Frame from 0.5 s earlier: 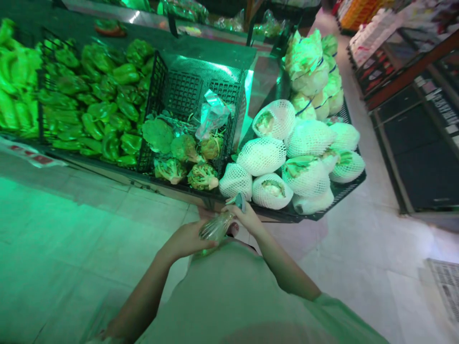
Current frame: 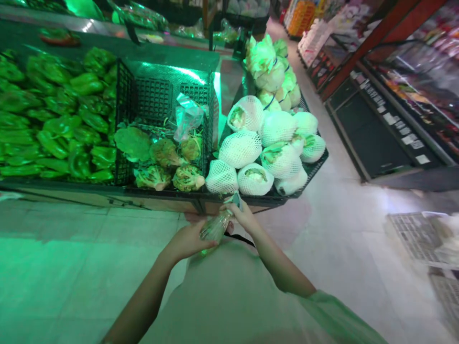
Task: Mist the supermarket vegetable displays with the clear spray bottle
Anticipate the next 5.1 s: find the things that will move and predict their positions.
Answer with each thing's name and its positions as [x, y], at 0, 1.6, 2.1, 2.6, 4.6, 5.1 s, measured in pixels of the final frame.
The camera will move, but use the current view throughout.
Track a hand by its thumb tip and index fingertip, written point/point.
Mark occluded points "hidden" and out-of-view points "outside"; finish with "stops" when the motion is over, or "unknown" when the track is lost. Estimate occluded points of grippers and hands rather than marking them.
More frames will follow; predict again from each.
clear spray bottle: [218, 225] [274, 235] [312, 236] [315, 226] [305, 211] [313, 182]
right hand: [231, 204]/[228, 201] [279, 209]/[273, 206] [321, 210]/[313, 205] [322, 195]/[316, 196] [302, 181]/[298, 181] [335, 156]/[325, 155]

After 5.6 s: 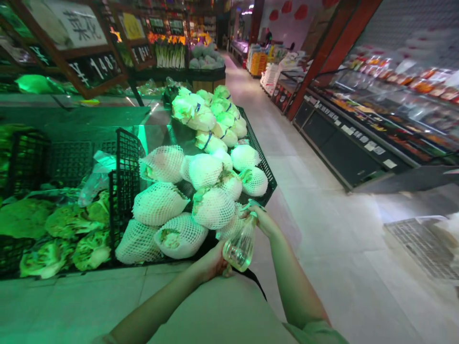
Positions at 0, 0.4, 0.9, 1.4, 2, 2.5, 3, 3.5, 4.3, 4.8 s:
clear spray bottle: [242, 243] [249, 230] [237, 215] [253, 196] [285, 220] [289, 231] [303, 278] [303, 259] [324, 196] [319, 185]
right hand: [253, 208]/[245, 207] [256, 196]/[250, 197] [223, 179]/[223, 186] [249, 163]/[247, 169] [276, 193]/[273, 194] [289, 201]/[284, 201] [294, 236]/[287, 232] [300, 223]/[291, 219] [305, 181]/[305, 182] [301, 173]/[300, 173]

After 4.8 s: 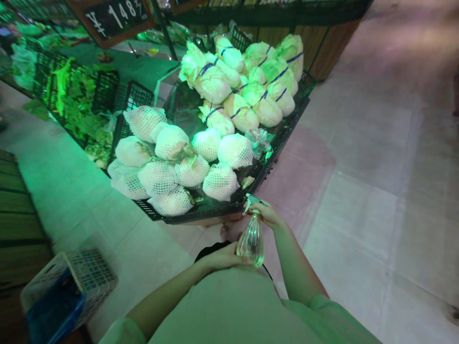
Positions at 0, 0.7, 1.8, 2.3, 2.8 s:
clear spray bottle: [252, 238] [239, 223] [227, 194] [236, 170] [240, 186]
left hand: [253, 263]/[258, 251] [235, 250]/[247, 234] [215, 199]/[228, 204] [223, 179]/[239, 184] [235, 197]/[241, 206]
right hand: [253, 208]/[249, 206] [238, 189]/[232, 190] [234, 163]/[230, 165] [236, 138]/[233, 144] [228, 156]/[227, 162]

